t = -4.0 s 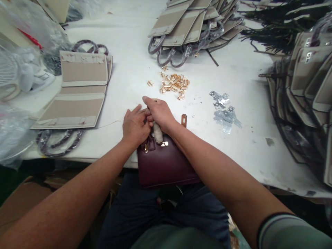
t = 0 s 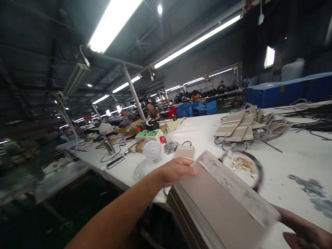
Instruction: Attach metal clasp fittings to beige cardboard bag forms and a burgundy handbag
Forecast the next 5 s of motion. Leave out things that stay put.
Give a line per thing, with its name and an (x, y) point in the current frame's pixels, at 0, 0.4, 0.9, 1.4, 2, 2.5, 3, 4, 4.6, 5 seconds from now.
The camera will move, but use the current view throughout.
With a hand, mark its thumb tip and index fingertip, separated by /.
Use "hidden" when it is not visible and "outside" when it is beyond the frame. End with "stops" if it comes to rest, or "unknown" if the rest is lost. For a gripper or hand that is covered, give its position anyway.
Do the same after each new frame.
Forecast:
burgundy handbag panel with beige backing: (220, 207) outside outside (237, 248) (230, 244) (230, 242) (231, 224) (235, 218) (225, 229) (225, 236)
left hand: (199, 174)/(201, 173) outside outside/(282, 246) unknown

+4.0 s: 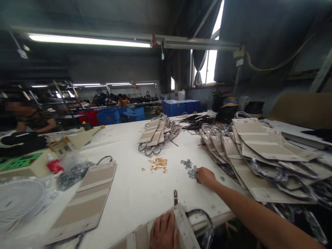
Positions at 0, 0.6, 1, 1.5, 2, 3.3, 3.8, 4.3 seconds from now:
burgundy handbag panel with beige backing: (153, 237) outside outside outside outside outside outside outside
small silver backing plate: hidden hidden (197, 170) (178, 210) (179, 210) hidden hidden hidden
left hand: (169, 229)/(173, 214) (174, 229)/(175, 213) (176, 231)/(176, 214) (177, 231)/(175, 215) (178, 226)/(178, 214) (173, 216)/(174, 210) (175, 212)/(170, 215) (176, 212)/(171, 216)
right hand: (197, 175)/(196, 177) (199, 171)/(199, 173) (198, 173)/(196, 173) (180, 215)/(178, 216) (181, 214)/(180, 212) (166, 195)/(173, 205) (164, 190)/(174, 203) (163, 194)/(174, 208)

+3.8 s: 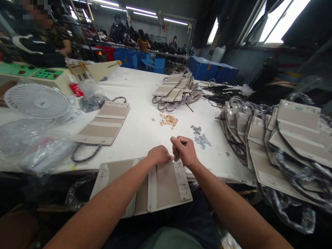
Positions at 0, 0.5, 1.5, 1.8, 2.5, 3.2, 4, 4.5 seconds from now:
burgundy handbag panel with beige backing: (141, 187) (143, 189) (143, 187) (143, 186) (142, 184) (140, 184) (141, 177) (141, 174)
left hand: (172, 159)/(167, 159) (173, 159)/(167, 160) (174, 158)/(168, 158) (181, 195)/(179, 172) (169, 202)/(183, 184) (172, 205)/(181, 182) unknown
right hand: (171, 138)/(176, 152) (169, 141)/(176, 155) (178, 164)/(180, 162) (178, 163)/(180, 161) (183, 173)/(182, 167) (182, 155)/(182, 154) (194, 128)/(193, 126) (191, 126)/(190, 125)

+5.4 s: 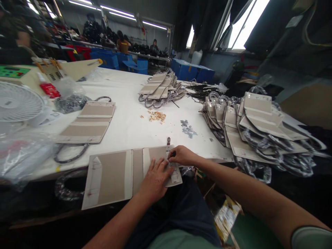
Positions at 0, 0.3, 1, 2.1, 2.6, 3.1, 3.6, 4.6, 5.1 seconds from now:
burgundy handbag panel with beige backing: (136, 174) (136, 175) (138, 175) (137, 181) (138, 172) (138, 172) (136, 172) (136, 175) (160, 191)
tape-wrapped hand tool: hidden hidden hidden hidden (186, 153) (179, 154) (167, 153) (203, 171) hidden
left hand: (166, 183)/(174, 168) (165, 184)/(174, 168) (167, 183)/(174, 166) (170, 195)/(172, 172) (167, 184)/(174, 167) (168, 182)/(174, 166) (167, 184)/(174, 166) (164, 180)/(174, 165) (146, 181)/(137, 143)
right hand: (171, 160)/(168, 160) (171, 161)/(168, 160) (173, 160)/(171, 161) (171, 167)/(169, 167) (185, 133)/(186, 141) (191, 135)/(189, 143) (159, 141)/(164, 152) (208, 152)/(207, 166) (201, 170)/(199, 137)

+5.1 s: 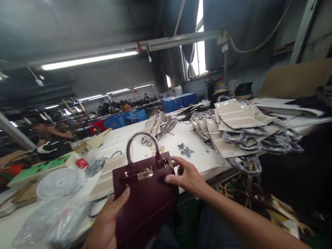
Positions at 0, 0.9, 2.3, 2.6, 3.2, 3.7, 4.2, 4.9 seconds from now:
burgundy handbag panel with beige backing: (145, 197) (165, 227) (180, 229) (176, 231) (175, 232) (181, 229) (177, 234) (183, 213)
left hand: (133, 190)/(133, 176) (132, 191)/(156, 191) (178, 201)/(182, 199) (177, 203)/(180, 201) (174, 205)/(180, 201) (184, 199)/(188, 197) (182, 205)/(183, 202) (160, 183)/(174, 190)
right hand: (165, 177)/(168, 158) (173, 174)/(180, 186) (179, 188)/(190, 198) (178, 191)/(189, 203) (185, 187)/(197, 198) (186, 192)/(194, 199) (184, 196)/(194, 211) (189, 182)/(192, 190)

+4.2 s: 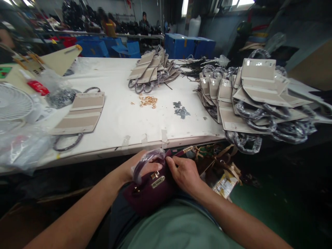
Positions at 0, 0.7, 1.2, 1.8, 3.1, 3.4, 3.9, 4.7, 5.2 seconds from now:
burgundy handbag panel with beige backing: (150, 190) (160, 172) (162, 165) (158, 158) (153, 148) (154, 150) (153, 149) (156, 142) (146, 169)
tape-wrapped hand tool: hidden (194, 174) (191, 170) hidden (146, 124) (146, 127) (145, 127) hidden hidden
left hand: (163, 167)/(164, 163) (141, 139)/(156, 148) (145, 150)/(145, 144) (149, 141)/(144, 139) (145, 138)/(141, 139) (145, 137)/(142, 139) (145, 138)/(142, 139) (153, 142)/(144, 139) (89, 146)/(45, 112)
right hand: (167, 158)/(173, 172) (177, 145)/(176, 152) (179, 141)/(177, 148) (170, 133)/(173, 140) (137, 106)/(142, 113) (137, 110)/(141, 115) (134, 111)/(139, 117) (147, 159)/(149, 139) (154, 136)/(145, 121)

